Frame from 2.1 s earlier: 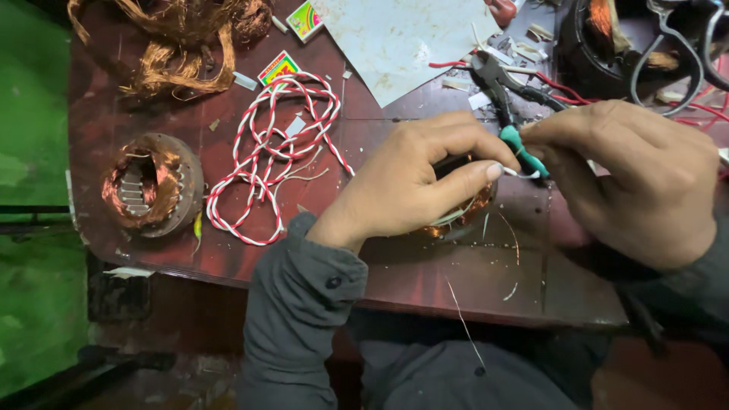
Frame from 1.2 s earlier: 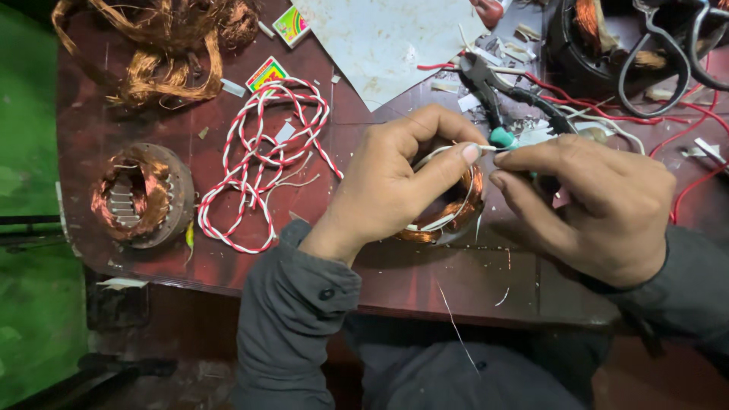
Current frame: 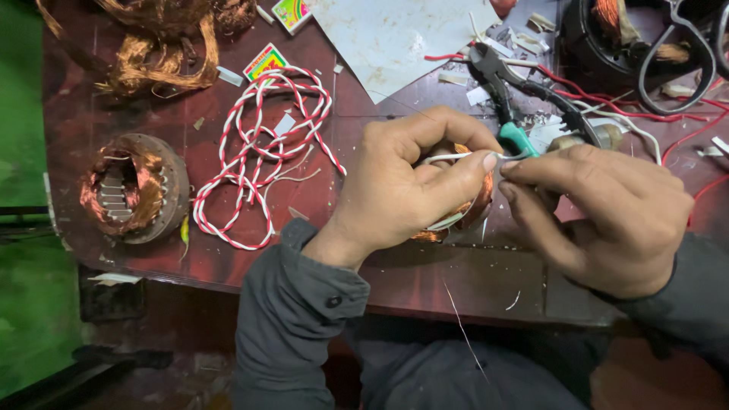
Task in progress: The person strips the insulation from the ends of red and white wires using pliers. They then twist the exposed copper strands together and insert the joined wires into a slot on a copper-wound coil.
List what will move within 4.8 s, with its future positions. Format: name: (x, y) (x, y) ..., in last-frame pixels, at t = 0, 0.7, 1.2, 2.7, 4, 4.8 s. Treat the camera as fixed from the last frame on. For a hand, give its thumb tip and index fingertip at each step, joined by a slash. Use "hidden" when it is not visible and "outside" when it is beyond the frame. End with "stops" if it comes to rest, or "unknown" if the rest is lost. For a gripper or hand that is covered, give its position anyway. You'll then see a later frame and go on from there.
left hand: (488, 164)/(492, 152) (491, 171)/(489, 163) (487, 178)/(491, 171) (487, 176)/(494, 165) (486, 174)/(496, 164) (489, 182)/(496, 164)
right hand: (513, 185)/(516, 161) (529, 178)/(530, 156) (530, 211)/(522, 208) (540, 165)/(550, 142) (539, 173)/(550, 161) (543, 184)/(556, 168)

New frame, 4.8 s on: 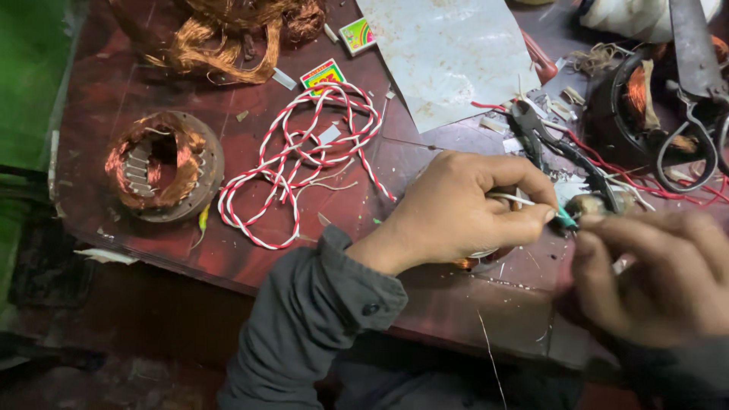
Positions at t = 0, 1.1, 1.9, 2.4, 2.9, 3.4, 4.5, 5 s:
white lead wire: (518, 200) (526, 213) (525, 214) (525, 214) (521, 213) (529, 211) (527, 206) (541, 213)
left hand: (540, 220)/(544, 206) (551, 234)/(559, 221) (542, 235)/(552, 220) (546, 236)/(552, 223) (548, 230)/(555, 221) (550, 228)/(558, 215) (549, 219)/(557, 205) (558, 209)/(545, 203)
right hand: (578, 230)/(595, 217) (559, 251)/(568, 244) (589, 227)/(596, 211) (568, 246)/(581, 225) (570, 247)/(589, 231) (557, 234)/(583, 223) (569, 224)/(580, 213) (567, 228)/(581, 212)

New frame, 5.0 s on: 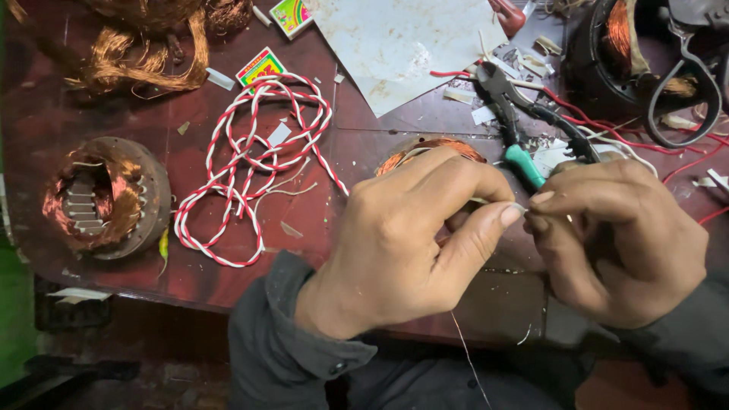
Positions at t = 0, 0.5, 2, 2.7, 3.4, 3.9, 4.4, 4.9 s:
white lead wire: (501, 204) (523, 207) (526, 197) (526, 196) (526, 195) (523, 198) (520, 202) (517, 206)
left hand: (512, 207)/(496, 201) (521, 209)/(490, 207) (529, 198)/(500, 201) (531, 191)/(484, 198) (526, 193)/(511, 185) (530, 205)/(527, 193) (532, 210)/(532, 198) (528, 214)/(537, 189)
right hand: (540, 211)/(553, 194) (552, 197)/(564, 187) (560, 191)/(552, 186) (553, 179)/(542, 207) (550, 191)/(548, 188) (553, 189)/(551, 192) (552, 185)/(546, 216) (549, 177)/(581, 163)

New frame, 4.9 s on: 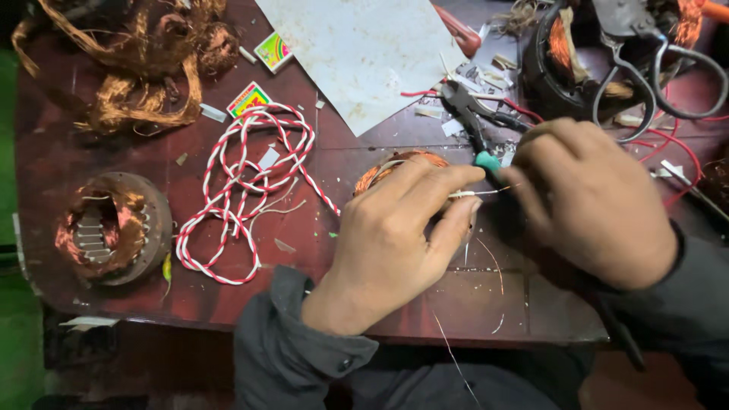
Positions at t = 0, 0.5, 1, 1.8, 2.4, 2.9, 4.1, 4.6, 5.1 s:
pliers with green and black handles: (475, 116) (473, 117) (661, 227) (529, 254) (522, 244) (528, 238) (616, 219) (608, 232) (608, 232)
white lead wire: (462, 195) (474, 196) (463, 197) (447, 197) (451, 205) (453, 205) (438, 337) (526, 312) (507, 296)
left hand: (473, 201)/(475, 179) (481, 213)/(482, 197) (476, 211)/(481, 190) (469, 208)/(471, 195) (477, 214)/(472, 202) (474, 214)/(474, 202) (424, 348)/(456, 295) (553, 367)/(554, 345) (537, 353)/(521, 341)
right hand: (498, 173)/(522, 158) (488, 185)/(512, 143) (669, 258)/(652, 249) (533, 293)/(507, 245) (518, 283)/(504, 253) (523, 270)/(517, 266) (606, 248)/(631, 222) outside/(559, 405) (567, 393)/(567, 367)

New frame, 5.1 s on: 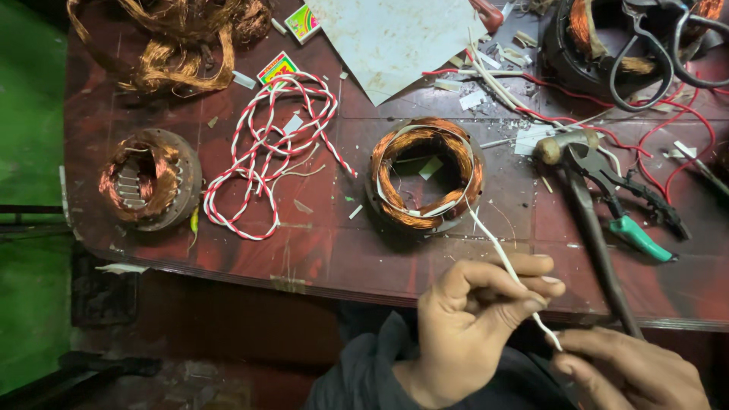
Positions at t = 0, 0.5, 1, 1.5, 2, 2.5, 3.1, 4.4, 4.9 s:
white lead wire: (511, 271) (491, 286) (595, 233) (589, 199) (527, 173) stops
long white sleeving piece: (497, 89) (497, 89) (497, 89) (497, 89) (497, 89) (481, 84) (478, 88) (514, 43) (549, 115)
left hand: (534, 302)/(520, 289) (481, 258)/(457, 255) (505, 294)/(481, 265) (530, 356)/(534, 330) (314, 179)/(315, 165) (273, 98)/(267, 93) (271, 102)/(264, 94) (398, 171)/(370, 122) (338, 220)/(322, 199)
right hand: (563, 367)/(565, 343) (553, 379)/(557, 359) (683, 315)/(683, 298) (680, 250)/(668, 240) (565, 115)/(566, 102) (496, 85)/(520, 79) (498, 73)/(508, 75) (531, 73)/(530, 57) (575, 100)/(576, 83)

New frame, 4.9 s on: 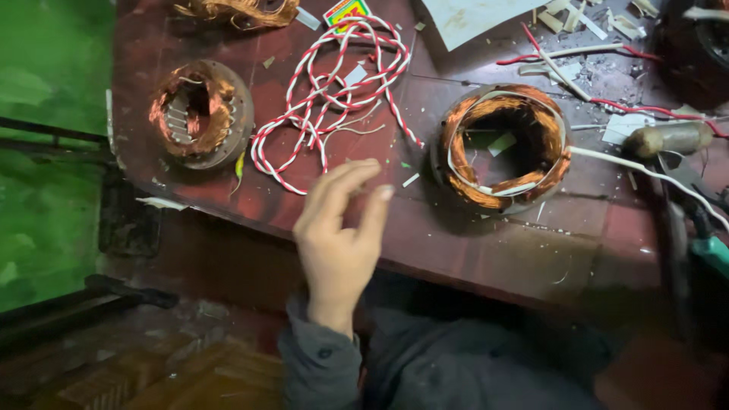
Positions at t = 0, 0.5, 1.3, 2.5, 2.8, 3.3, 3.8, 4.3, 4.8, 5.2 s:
copper-wound stator with white sleeving: (505, 148) (505, 148) (505, 148) (505, 148) (505, 148) (505, 148) (505, 148) (505, 148) (484, 146) (497, 149)
long white sleeving piece: (626, 98) (661, 180) (616, 39) (580, 42) (543, 75) stops
short white sleeve piece: (410, 180) (379, 191) hidden (452, 161) (426, 135) (420, 130) (433, 143) (493, 142) (532, 126) hidden
left hand: (381, 191)/(368, 168) (383, 194)/(374, 193) (425, 157)/(436, 127) (440, 172)/(437, 157) (416, 149)/(415, 136) (412, 149)/(407, 137) (426, 159)/(423, 145) (440, 172)/(453, 150) (424, 194)/(464, 136) (476, 216)/(495, 138)
right hand: (649, 86)/(654, 66) (604, 249)/(594, 236) (633, 105)/(625, 87) (571, 113)/(566, 108) (568, 91)/(568, 83) (485, 165)/(453, 147) (477, 165)/(468, 143) (511, 160)/(512, 135) (539, 146)/(545, 117) (549, 134)/(555, 107)

